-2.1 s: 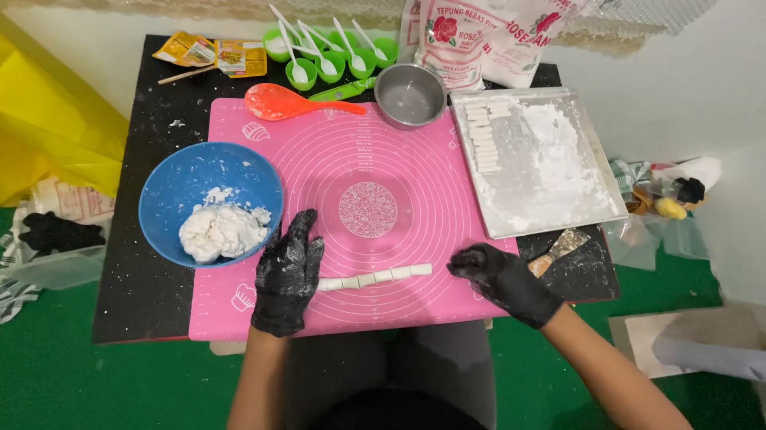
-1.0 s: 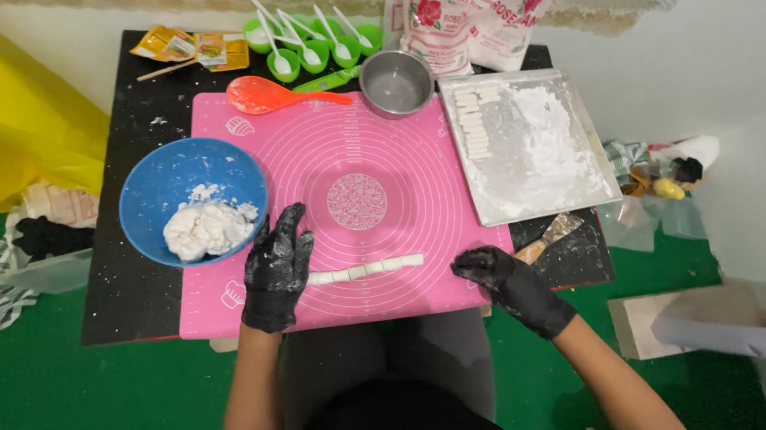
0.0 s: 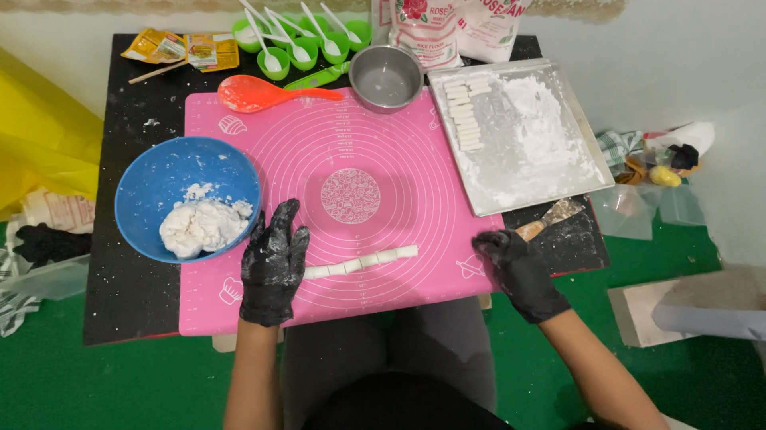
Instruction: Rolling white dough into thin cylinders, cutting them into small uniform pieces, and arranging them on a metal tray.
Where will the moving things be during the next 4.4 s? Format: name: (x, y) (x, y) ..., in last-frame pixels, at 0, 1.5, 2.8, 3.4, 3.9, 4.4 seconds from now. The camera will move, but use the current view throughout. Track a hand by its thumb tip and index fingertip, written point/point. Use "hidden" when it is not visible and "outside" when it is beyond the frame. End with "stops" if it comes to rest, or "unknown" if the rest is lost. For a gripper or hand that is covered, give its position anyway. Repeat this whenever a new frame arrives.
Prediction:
small white dough piece: (407, 251) (400, 249) hidden (405, 212) (411, 203) (411, 203)
left hand: (307, 232)/(296, 204) (195, 210)/(146, 177) (311, 248)/(289, 205) stops
right hand: (477, 242)/(474, 233) (400, 250)/(400, 221) (423, 234)/(415, 202) (417, 221)/(404, 186) (416, 245)/(400, 192) (449, 284)/(448, 220)

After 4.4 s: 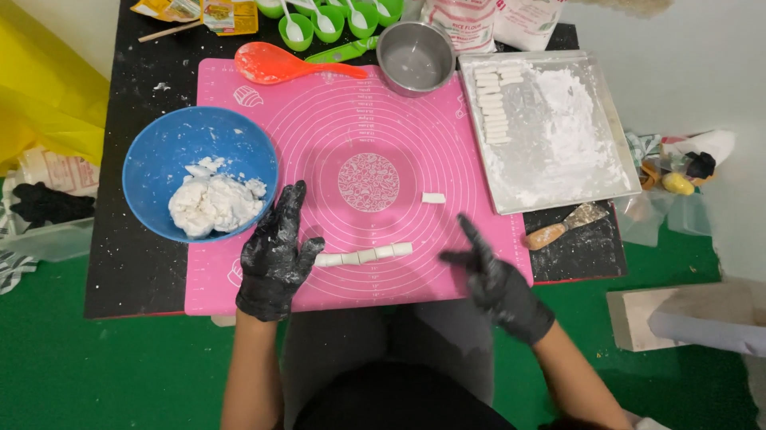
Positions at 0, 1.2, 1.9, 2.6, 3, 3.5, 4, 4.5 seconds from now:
small white dough piece: (433, 198) hidden hidden hidden hidden hidden (442, 237) hidden
right hand: (469, 286)/(471, 219) (394, 238)/(424, 172) (393, 232)/(418, 163) (396, 260)/(423, 181) (402, 281)/(424, 198) (403, 235)/(419, 159) (423, 332)/(430, 245) (395, 229)/(421, 153)

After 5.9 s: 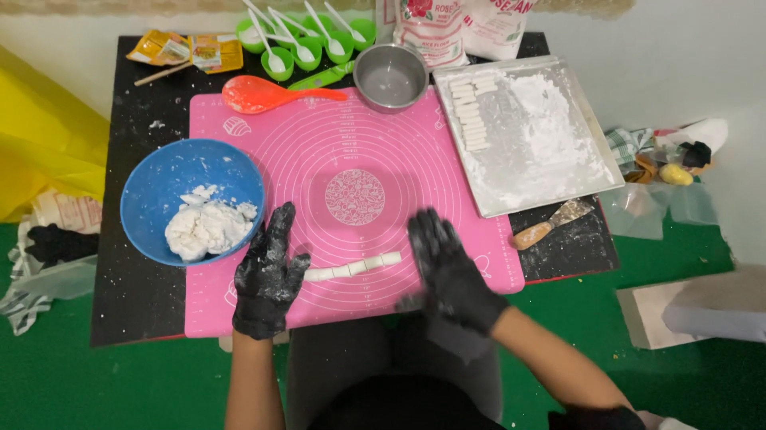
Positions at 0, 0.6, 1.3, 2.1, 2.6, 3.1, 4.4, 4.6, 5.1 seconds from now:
wooden-handled metal scraper: (552, 223) (552, 223) (552, 223) (554, 246) (484, 240) (469, 242) (434, 246) (454, 242) (522, 254)
left hand: (310, 252)/(290, 209) (305, 252)/(286, 214) (311, 251)/(291, 212) (309, 254)/(289, 214) (307, 256)/(286, 217) (306, 259)/(286, 217) (305, 257)/(281, 214) (304, 256)/(281, 214) (340, 257)/(331, 230)
right hand: (403, 301)/(411, 226) (404, 352)/(419, 258) (395, 315)/(409, 229) (528, 250)/(535, 232) (435, 224)/(439, 208) (425, 229)/(428, 214) (408, 232)/(405, 226) (425, 228)/(421, 224) (476, 251)/(475, 245)

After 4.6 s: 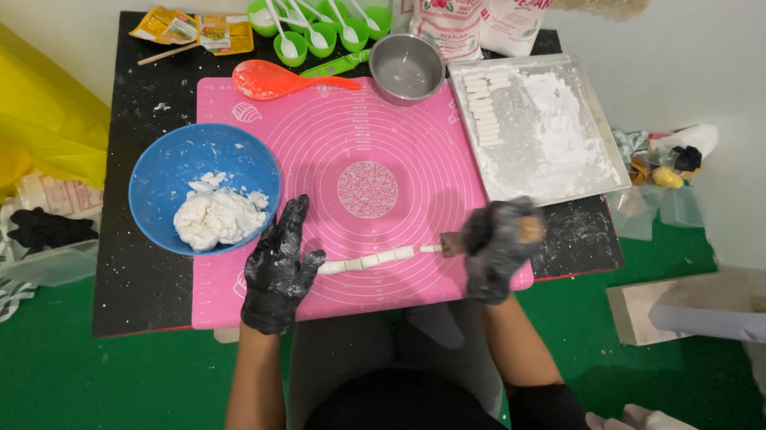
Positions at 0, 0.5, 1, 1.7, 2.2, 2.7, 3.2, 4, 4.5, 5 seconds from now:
wooden-handled metal scraper: (481, 238) (542, 252) (557, 243) stops
small white dough piece: (434, 248) (434, 248) (438, 247) (434, 249) (409, 229) (442, 248) (438, 250) (439, 244) (438, 240) (437, 238)
left hand: (325, 248)/(303, 204) (361, 250)/(353, 222) (434, 259)/(429, 238) (409, 235)/(404, 222) (411, 254)/(392, 221) (413, 230)/(408, 226) (410, 232)/(416, 227) (415, 235)/(414, 226) stops
right hand: (447, 223)/(442, 218) (492, 247)/(491, 242) (462, 248)/(464, 239) (444, 233)/(447, 221) (428, 239)/(421, 228) (465, 252)/(461, 231) (444, 302)/(453, 252) (427, 318)/(444, 242) (428, 300)/(445, 231) (415, 270)/(437, 206)

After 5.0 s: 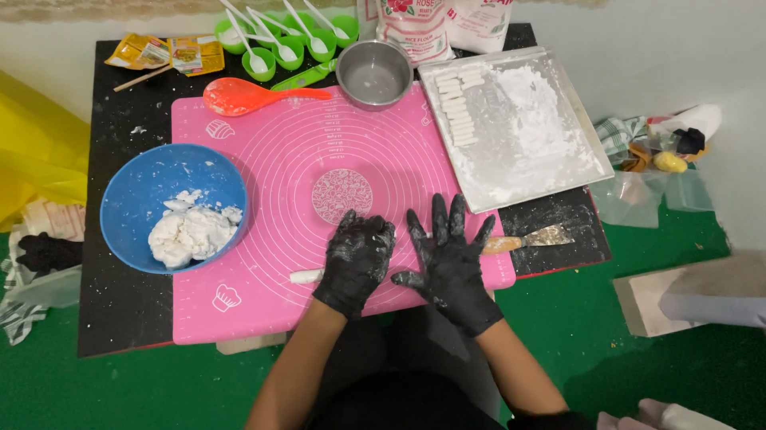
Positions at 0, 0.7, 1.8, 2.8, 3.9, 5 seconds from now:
small white dough piece: (419, 241) (417, 238) hidden (415, 231) (496, 90) hidden
tiny white dough scrap: hidden hidden (428, 229) (389, 234) stops
left hand: (391, 240)/(388, 231) (389, 240)/(387, 235) (441, 254)/(433, 217) (361, 255)/(349, 253) (309, 236)/(298, 244) (297, 244)/(297, 241)
right hand: (390, 275)/(408, 211) (407, 284)/(420, 221) (555, 208)/(576, 176) (416, 233)/(408, 217) (498, 96)/(496, 86) (483, 83)/(482, 78)

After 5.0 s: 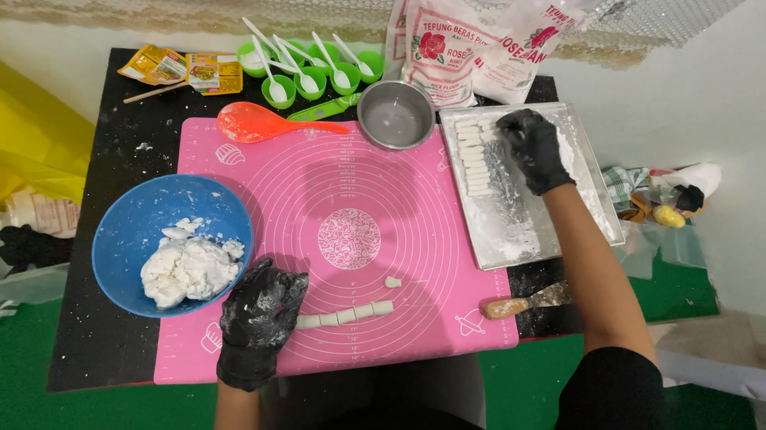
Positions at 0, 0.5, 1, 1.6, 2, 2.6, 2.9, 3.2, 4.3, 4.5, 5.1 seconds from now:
tiny white dough scrap: (393, 282) (393, 282) (393, 282) (393, 282) (366, 278) (324, 271) (302, 268) hidden hidden hidden hidden
left hand: (297, 284)/(297, 280) (301, 282)/(300, 282) (302, 282)/(302, 285) (308, 285)/(309, 286) (326, 301)/(316, 280) (361, 299)/(366, 282) (279, 279)/(288, 263) (140, 261)/(119, 228) (308, 290)/(288, 263) stops
right hand: (501, 130)/(500, 124) (519, 139)/(512, 138) (497, 143)/(487, 141) (465, 210)/(455, 194) (394, 295)/(384, 278) (382, 275)/(382, 264) (377, 290)/(370, 265) (377, 312)/(378, 290) (376, 299)/(396, 243) (376, 294)/(397, 231) (375, 289)/(404, 215)

